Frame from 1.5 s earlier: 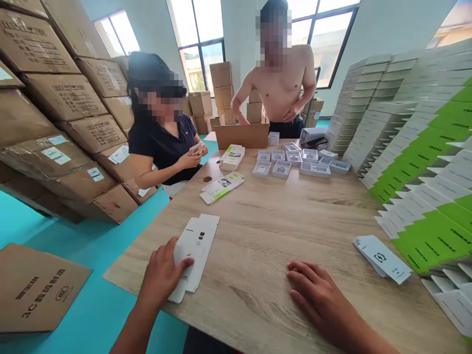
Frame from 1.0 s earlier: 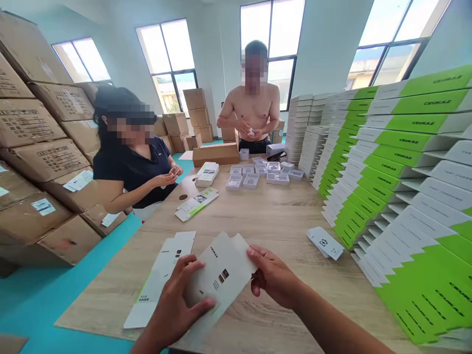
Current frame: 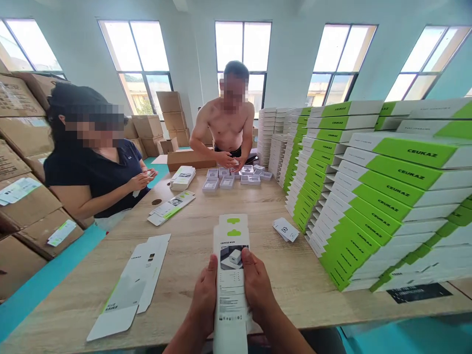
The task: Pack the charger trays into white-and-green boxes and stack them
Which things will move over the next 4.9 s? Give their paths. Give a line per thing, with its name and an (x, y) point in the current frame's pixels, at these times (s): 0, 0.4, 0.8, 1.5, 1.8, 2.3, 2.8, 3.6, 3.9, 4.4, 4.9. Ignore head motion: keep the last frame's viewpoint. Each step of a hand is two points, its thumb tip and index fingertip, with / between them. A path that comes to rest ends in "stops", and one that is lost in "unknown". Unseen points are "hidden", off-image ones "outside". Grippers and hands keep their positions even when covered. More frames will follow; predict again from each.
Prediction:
white-and-green box: (232, 283) (233, 279) (246, 265) (251, 282) (245, 286) (245, 292) (248, 287) (236, 267) (241, 272) (236, 276) (228, 255)
left hand: (219, 253)/(233, 262) (221, 270)/(233, 242) (225, 291)/(243, 246) (236, 281)/(246, 264) (233, 280)/(246, 265) (229, 287)/(241, 291) (225, 287)/(238, 294) (228, 274)/(236, 266) (231, 281)/(241, 272) (230, 284)/(237, 276) (220, 263)/(219, 251)
right hand: (242, 247)/(233, 263) (245, 260)/(243, 277) (266, 241)/(240, 252) (244, 265)/(255, 287) (245, 268)/(254, 290) (244, 273)/(269, 291) (256, 275)/(262, 290) (253, 260)/(252, 273) (256, 262)/(257, 260) (252, 267)/(250, 269) (244, 263)/(241, 246)

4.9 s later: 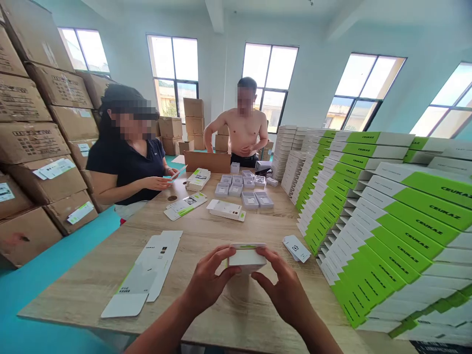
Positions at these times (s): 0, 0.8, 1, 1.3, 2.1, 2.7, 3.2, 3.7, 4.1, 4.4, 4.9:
white-and-green box: (246, 259) (221, 248) (218, 234) (223, 236) (223, 226) (223, 235) (228, 240) (237, 253) (248, 304) (246, 316) (248, 321)
clear plastic charger tray: (250, 201) (250, 201) (250, 201) (250, 201) (250, 201) (243, 260) (248, 261) (248, 258) (252, 283) (248, 303) hidden
small white instruction card: (296, 248) (293, 244) (293, 247) (288, 240) hidden hidden hidden hidden hidden hidden hidden
left hand: (234, 266)/(235, 254) (228, 246)/(227, 235) (225, 236)/(218, 229) (221, 237)/(217, 229) (213, 232)/(213, 223) (217, 236)/(217, 224) (219, 244)/(222, 232) (226, 256)/(231, 244) (233, 306)/(225, 271) (226, 325)/(234, 298) (228, 336)/(234, 335)
right hand: (257, 271)/(256, 253) (288, 256)/(285, 246) (303, 263)/(295, 253) (291, 240)/(287, 248) (241, 210)/(242, 218) (246, 280)/(236, 256) (254, 282)/(252, 257) (239, 258)/(254, 233) (262, 306)/(266, 277) (260, 325)/(254, 305) (258, 342)/(258, 337)

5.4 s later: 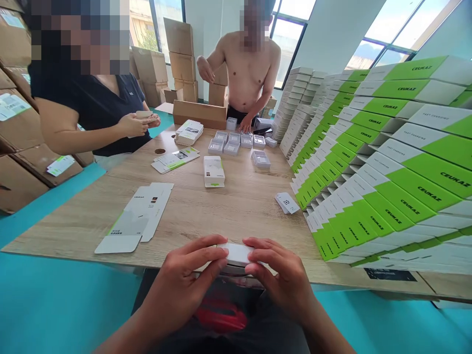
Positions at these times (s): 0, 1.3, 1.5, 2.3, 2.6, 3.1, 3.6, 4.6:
white-and-green box: (236, 257) outside stops
white-and-green box: (214, 170) (214, 170) (214, 170) (205, 168) (229, 182) (255, 210) (226, 185) (224, 182)
right hand: (248, 268)/(247, 263) (431, 168)/(443, 142) (258, 214)/(254, 204) (208, 183)/(209, 158) (217, 203)/(214, 186) (262, 206)/(255, 207) (300, 213)/(293, 205) (257, 162)/(258, 158)

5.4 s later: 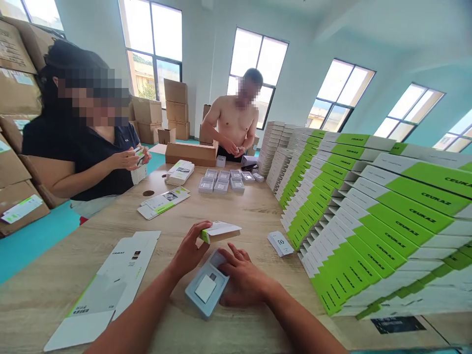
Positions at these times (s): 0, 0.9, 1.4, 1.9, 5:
white-and-green box: (221, 232) (239, 252) (241, 337) (245, 340) (398, 151)
clear plastic charger tray: (208, 285) (248, 256) (241, 316) hidden hidden
left hand: (205, 242)/(211, 227) (224, 254)/(228, 242) (218, 346)/(223, 317) outside (234, 338)/(239, 337)
right hand: (228, 307)/(217, 274) (242, 266)/(264, 235) (260, 347)/(259, 317) outside unknown

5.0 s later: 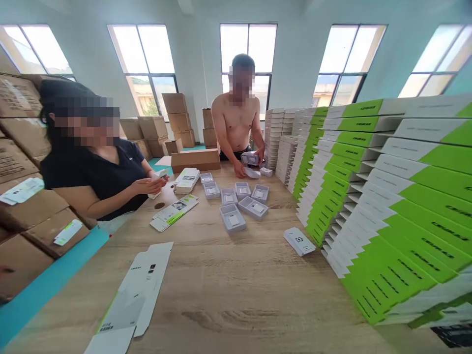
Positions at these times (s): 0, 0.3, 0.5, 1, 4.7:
white-and-green box: (134, 297) (141, 289) (146, 287) (197, 286) (207, 271)
left hand: outside/(261, 351) (157, 294)/(143, 282) (149, 293)/(126, 272) (190, 320)/(184, 260) (191, 298)/(225, 263)

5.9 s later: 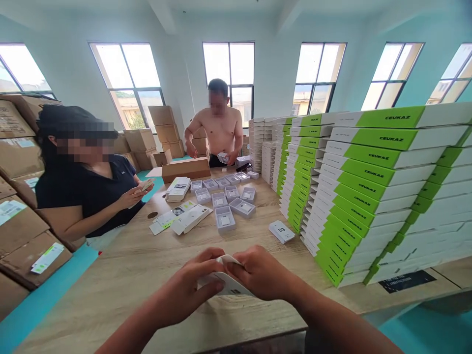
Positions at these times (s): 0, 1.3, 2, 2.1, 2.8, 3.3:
white-and-green box: (227, 277) (229, 272) (230, 262) (227, 259) (233, 268) (217, 252)
left hand: (222, 280)/(227, 282) (223, 285)/(227, 274) (213, 277)/(217, 263) (213, 272)/(216, 259) (214, 262)/(213, 250) (216, 256)/(218, 239)
right hand: (227, 263)/(240, 282) (239, 262)/(245, 265) (237, 268)/(236, 253) (240, 265)/(234, 250) (244, 262)/(247, 235) (285, 244)/(277, 233)

